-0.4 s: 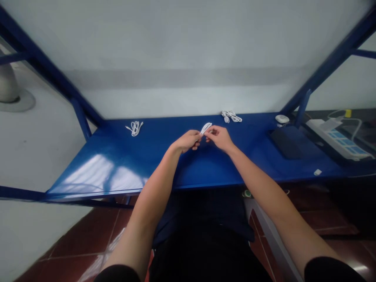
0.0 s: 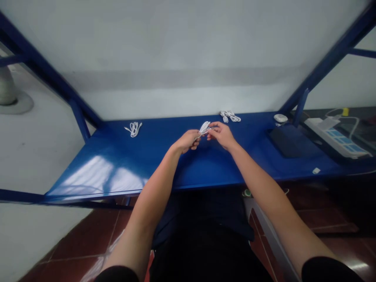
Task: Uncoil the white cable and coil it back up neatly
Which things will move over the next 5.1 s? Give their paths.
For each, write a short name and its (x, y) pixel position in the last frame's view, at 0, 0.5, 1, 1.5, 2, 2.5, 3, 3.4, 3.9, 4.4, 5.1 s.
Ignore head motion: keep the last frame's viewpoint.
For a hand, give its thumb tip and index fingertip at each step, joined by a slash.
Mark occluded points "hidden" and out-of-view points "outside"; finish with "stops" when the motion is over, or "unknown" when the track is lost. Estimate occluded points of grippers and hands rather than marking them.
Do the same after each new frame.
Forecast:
right hand: (205, 130)/(209, 127) (206, 129)/(209, 119) (205, 130)/(204, 122) (206, 130)/(203, 121) (204, 136)/(200, 134) (203, 135)/(201, 137) (204, 135)/(203, 138) (204, 134)/(205, 135) (205, 136)/(201, 137) (203, 136)/(198, 137) (202, 139)/(200, 141)

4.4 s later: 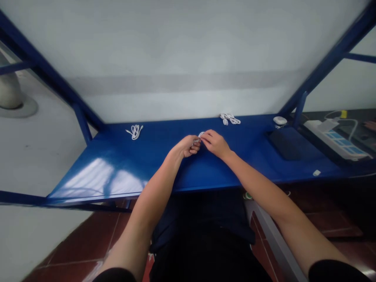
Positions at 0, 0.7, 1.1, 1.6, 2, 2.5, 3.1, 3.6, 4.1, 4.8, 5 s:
right hand: (203, 139)/(198, 139) (202, 142)/(200, 143) (202, 142)/(198, 143) (200, 142)/(198, 144) (202, 137)/(203, 138) (203, 140)/(200, 141) (201, 142)/(198, 143) (201, 137)/(203, 140) (203, 137)/(205, 133) (207, 137)/(204, 138) (207, 137)/(205, 138)

